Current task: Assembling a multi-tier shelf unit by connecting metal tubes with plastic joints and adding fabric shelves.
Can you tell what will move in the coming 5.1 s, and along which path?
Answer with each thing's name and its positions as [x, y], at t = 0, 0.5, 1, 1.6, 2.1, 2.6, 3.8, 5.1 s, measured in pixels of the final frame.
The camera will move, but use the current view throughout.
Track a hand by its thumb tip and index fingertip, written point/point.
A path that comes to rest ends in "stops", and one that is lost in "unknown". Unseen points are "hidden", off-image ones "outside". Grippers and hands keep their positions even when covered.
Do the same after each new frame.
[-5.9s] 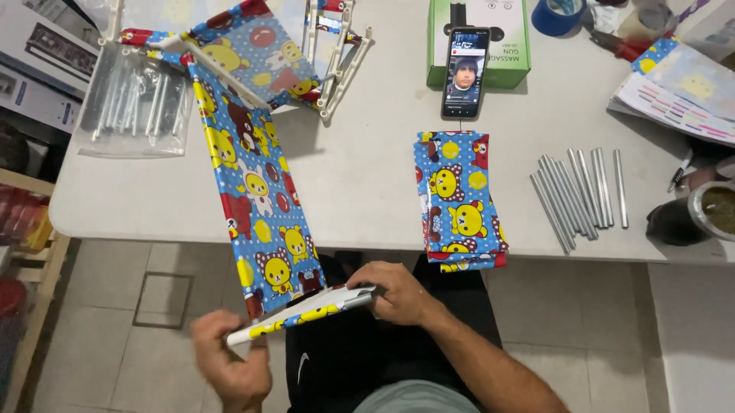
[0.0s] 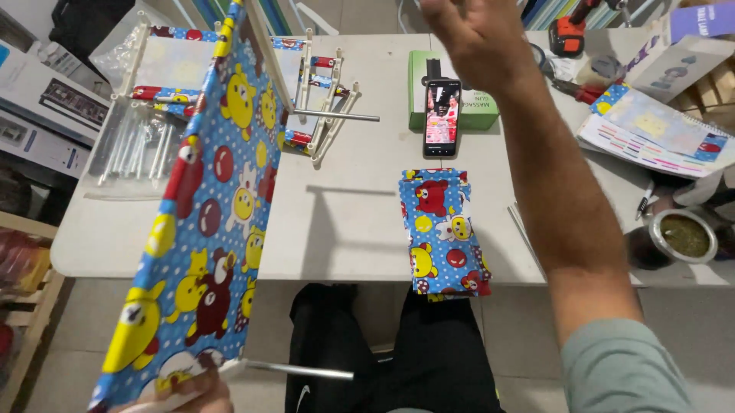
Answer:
cartoon fabric shelf panel with white plastic ends: hidden [223, 203] [192, 211] [171, 202] [94, 266] [111, 202] [265, 189] [241, 262]
metal tube: hidden [347, 397] [402, 351] outside outside [325, 352] hidden hidden
metal tube: hidden [319, 317] [318, 309] [253, 283] [209, 264] [252, 266] [363, 295] [408, 378]

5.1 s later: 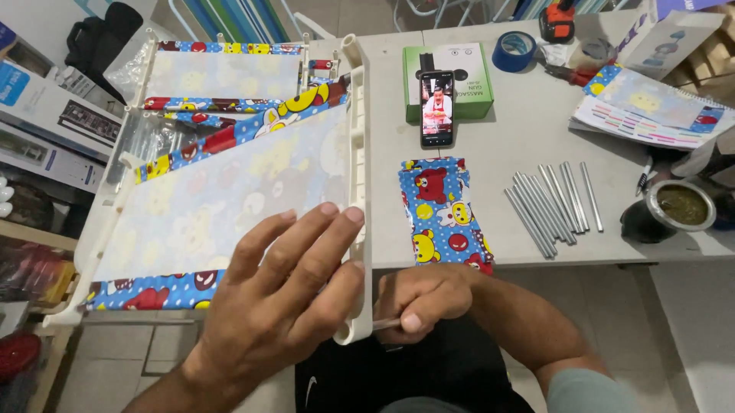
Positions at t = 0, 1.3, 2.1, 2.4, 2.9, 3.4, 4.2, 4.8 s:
cartoon fabric shelf panel with white plastic ends: [224, 206] [198, 234] [214, 242] [227, 249] [227, 259] [244, 255] [236, 256] [227, 273]
metal tube: [388, 324] [359, 317] [383, 308] [383, 305] [383, 300] [383, 304] [366, 309] [377, 292]
left hand: [355, 271]/[350, 269] [380, 354]/[312, 332] [405, 338]/[344, 313] [402, 379]/[376, 348] [400, 318]/[361, 300] [395, 321]/[347, 308] [370, 318]/[325, 308] [306, 269]/[273, 281]
right hand: [403, 319]/[419, 331] [376, 325]/[382, 298] [393, 314]/[394, 296] [403, 351]/[424, 353] [388, 307]/[392, 296] [391, 304]/[398, 299] [386, 312]/[382, 315] [387, 284]/[395, 288]

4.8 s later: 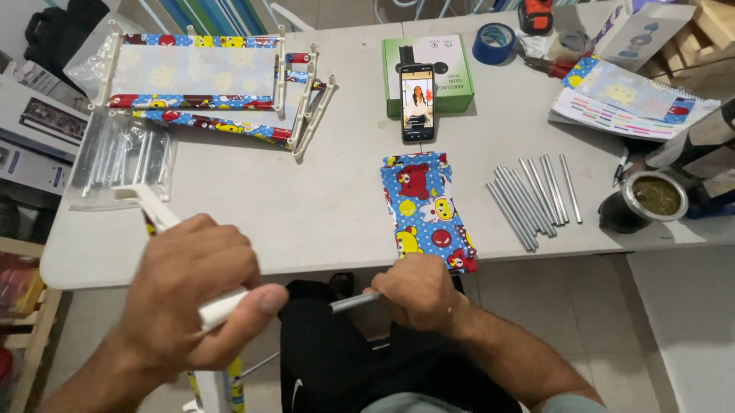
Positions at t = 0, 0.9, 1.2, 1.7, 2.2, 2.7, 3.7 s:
cartoon fabric shelf panel with white plastic ends: [189, 298] [165, 319] [160, 316] [151, 309] [136, 167] [165, 166] [185, 291]
metal tube: hidden [379, 385] [390, 379] [388, 315] [381, 299] [419, 294] [495, 233]
left hand: [277, 289]/[243, 301] [67, 272]/[50, 311] unknown
right hand: [368, 292]/[377, 295] [427, 279]/[420, 262] [385, 354]/[413, 330] [399, 323]/[394, 300] [391, 307]/[395, 302] [441, 295]/[450, 307] [474, 236]/[479, 241]

